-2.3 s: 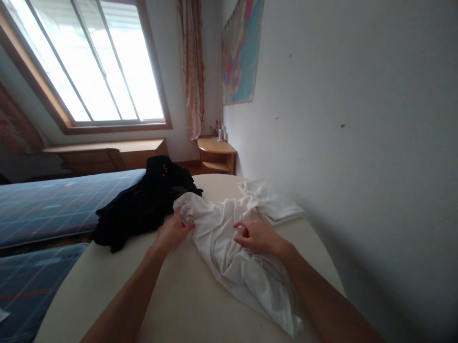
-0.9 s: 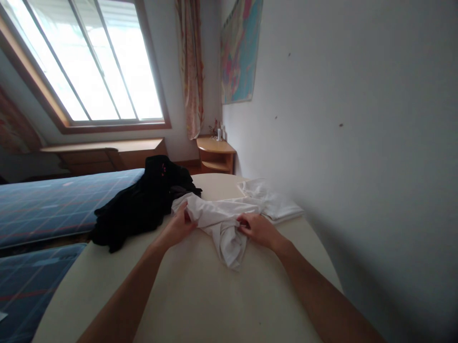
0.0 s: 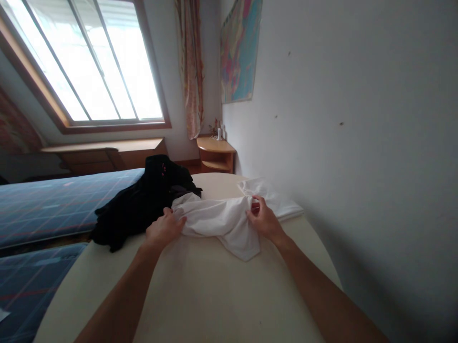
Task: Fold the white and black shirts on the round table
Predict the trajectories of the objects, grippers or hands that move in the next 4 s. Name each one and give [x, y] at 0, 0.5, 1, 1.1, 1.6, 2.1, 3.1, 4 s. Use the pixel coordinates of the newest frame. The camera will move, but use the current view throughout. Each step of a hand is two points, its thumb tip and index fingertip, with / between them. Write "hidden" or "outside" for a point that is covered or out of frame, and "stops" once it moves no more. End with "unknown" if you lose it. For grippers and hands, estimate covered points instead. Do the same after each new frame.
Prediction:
white short-sleeved T-shirt: [218, 218] [216, 215] [219, 214] [219, 214] [222, 210] [221, 213] [222, 208] [222, 207]
left hand: [186, 219]/[174, 216] [172, 196]/[167, 191] [190, 220]/[176, 202] [188, 221]/[177, 204] [178, 202]/[174, 198] [184, 215]/[179, 206] [181, 205]/[173, 189] [177, 205]/[175, 195]
right hand: [248, 211]/[251, 198] [253, 202]/[257, 194] [258, 201]/[260, 188] [257, 202]/[260, 188] [270, 197]/[273, 188] [270, 197]/[271, 189] [275, 197]/[272, 192] [270, 196]/[274, 193]

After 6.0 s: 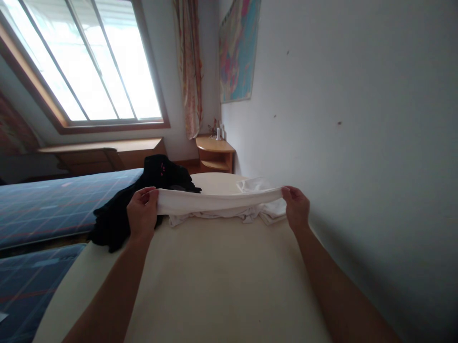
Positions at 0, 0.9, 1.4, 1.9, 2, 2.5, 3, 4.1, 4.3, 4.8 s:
white short-sleeved T-shirt: [220, 205] [216, 228] [215, 230] [217, 271] [219, 273] [216, 271] [218, 276] [216, 260] [217, 258] [217, 255]
right hand: [283, 188]/[283, 188] [266, 203]/[265, 209] [286, 205]/[284, 209] [305, 342]/[295, 336] [288, 314]/[282, 309] outside/[271, 331] [251, 268]/[244, 256] [233, 191]/[233, 191] [236, 187]/[235, 187] [238, 188]/[236, 187]

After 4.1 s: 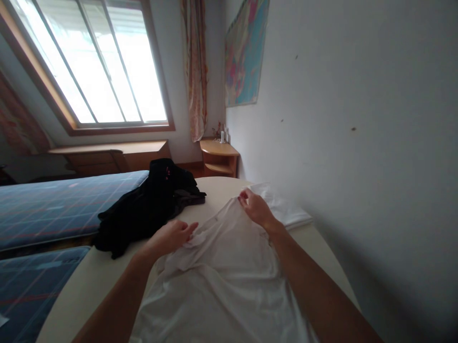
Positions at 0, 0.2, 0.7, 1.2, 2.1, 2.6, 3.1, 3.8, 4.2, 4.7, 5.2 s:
left hand: [197, 228]/[186, 242] [196, 234]/[189, 238] [182, 213]/[181, 216] [193, 214]/[190, 207] [206, 223]/[204, 223] [208, 220]/[207, 215] [204, 216]/[200, 218] [207, 221]/[204, 221] [191, 223]/[191, 221] [197, 220]/[192, 219] [179, 209]/[171, 211]
right hand: [240, 198]/[239, 198] [242, 194]/[242, 194] [245, 195]/[242, 194] [250, 192]/[242, 192] [224, 214]/[223, 212] [218, 211]/[215, 211] [219, 213]/[211, 211] [213, 222]/[212, 221] [224, 207]/[222, 206] [234, 199]/[233, 199] [232, 199]/[228, 193]

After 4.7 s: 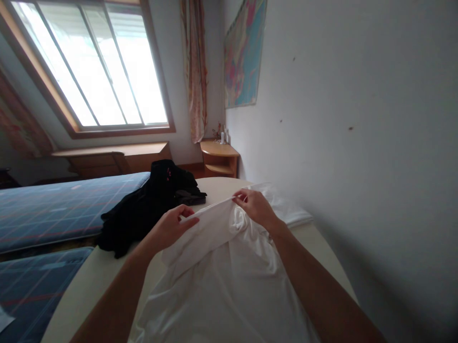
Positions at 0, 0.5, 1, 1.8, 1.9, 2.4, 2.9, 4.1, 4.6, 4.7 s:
left hand: [197, 219]/[192, 218] [180, 209]/[172, 210] [158, 214]/[157, 210] [189, 234]/[186, 224] [195, 233]/[195, 221] [195, 235]/[192, 223] [197, 236]/[194, 222] [205, 239]/[215, 231] [211, 240]/[215, 229] [211, 239]/[214, 228]
right hand: [233, 199]/[233, 199] [232, 199]/[228, 193] [251, 204]/[249, 199] [253, 210]/[255, 210] [253, 206]/[254, 207] [244, 214]/[247, 212] [247, 201]/[249, 200] [251, 204]/[249, 204] [226, 217]/[229, 206] [226, 215]/[229, 205]

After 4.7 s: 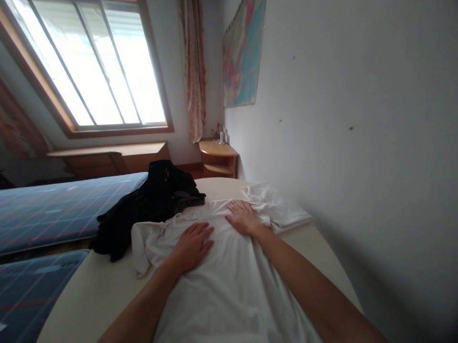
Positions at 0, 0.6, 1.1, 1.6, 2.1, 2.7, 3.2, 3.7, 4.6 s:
white short-sleeved T-shirt: [220, 270] [222, 272] [223, 279] [219, 278] stops
left hand: [210, 241]/[214, 229] [217, 229]/[220, 221] [215, 252]/[210, 234] [212, 235]/[205, 226] [207, 231]/[200, 219] [214, 235]/[209, 222] [214, 235]/[214, 222] [217, 236]/[218, 223] [215, 234]/[219, 216]
right hand: [226, 215]/[228, 206] [225, 220]/[230, 208] [223, 236]/[230, 219] [217, 245]/[224, 224] [234, 225]/[237, 214] [239, 222]/[243, 215] [246, 222]/[244, 215] [249, 219]/[247, 204] [233, 235]/[224, 218]

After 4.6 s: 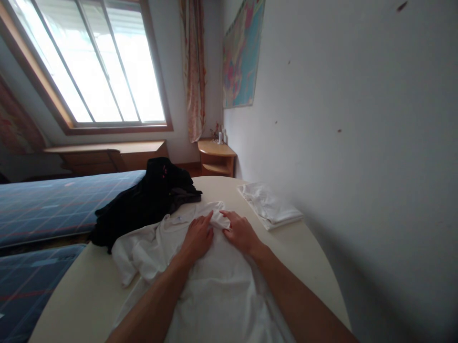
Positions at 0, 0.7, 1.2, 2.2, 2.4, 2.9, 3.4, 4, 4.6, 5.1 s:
left hand: [209, 229]/[213, 212] [208, 221]/[213, 222] [211, 229]/[213, 219] [212, 227]/[211, 217] [212, 228]/[209, 217] [215, 223]/[212, 211] [213, 218]/[214, 210] [218, 231]/[221, 224] [209, 225]/[203, 214] [209, 224]/[209, 212]
right hand: [226, 230]/[219, 213] [222, 236]/[220, 233] [229, 218]/[225, 217] [235, 220]/[231, 217] [225, 224]/[223, 217] [216, 229]/[220, 215] [216, 229]/[222, 214] [228, 223]/[227, 219] [225, 208]/[225, 204] [251, 233]/[254, 234]

